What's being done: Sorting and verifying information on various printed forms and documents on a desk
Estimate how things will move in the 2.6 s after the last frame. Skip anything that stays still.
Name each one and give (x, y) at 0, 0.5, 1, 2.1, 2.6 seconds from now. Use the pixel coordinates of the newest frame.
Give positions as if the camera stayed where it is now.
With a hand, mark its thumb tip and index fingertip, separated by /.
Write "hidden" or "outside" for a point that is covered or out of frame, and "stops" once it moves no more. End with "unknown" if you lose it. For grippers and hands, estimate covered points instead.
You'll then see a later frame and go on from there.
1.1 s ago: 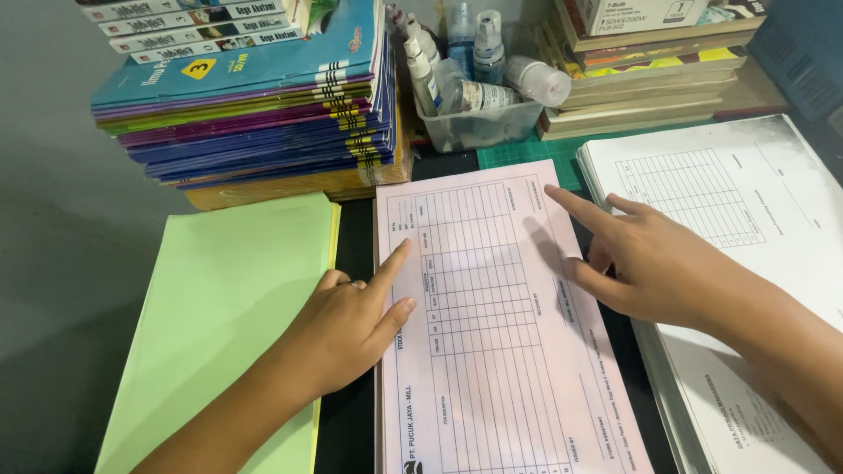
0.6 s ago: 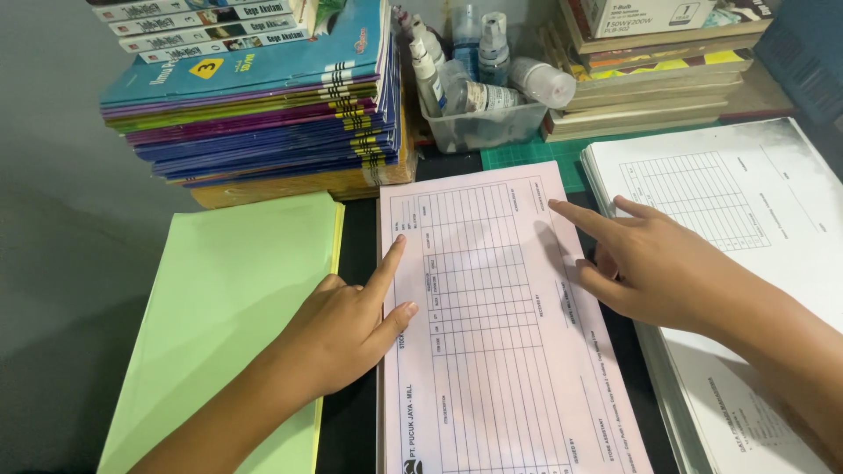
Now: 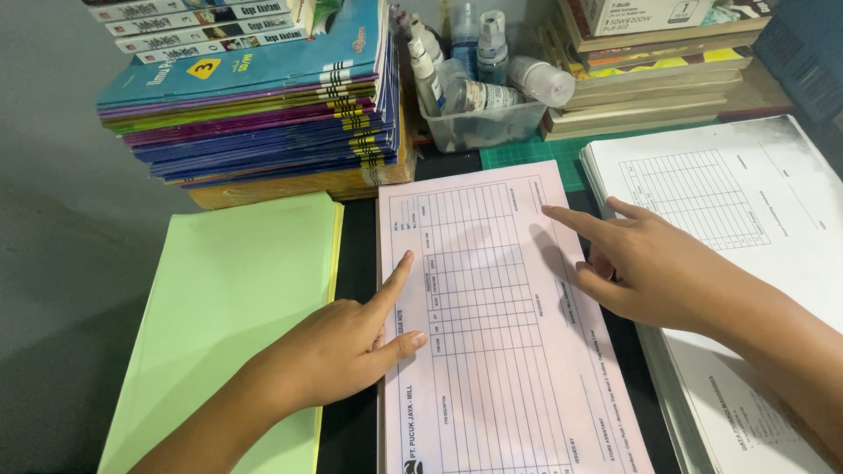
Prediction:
right hand: (574, 268)/(539, 209) (567, 270)/(540, 223) (572, 269)/(541, 230) (570, 271)/(543, 236) (584, 296)/(549, 255)

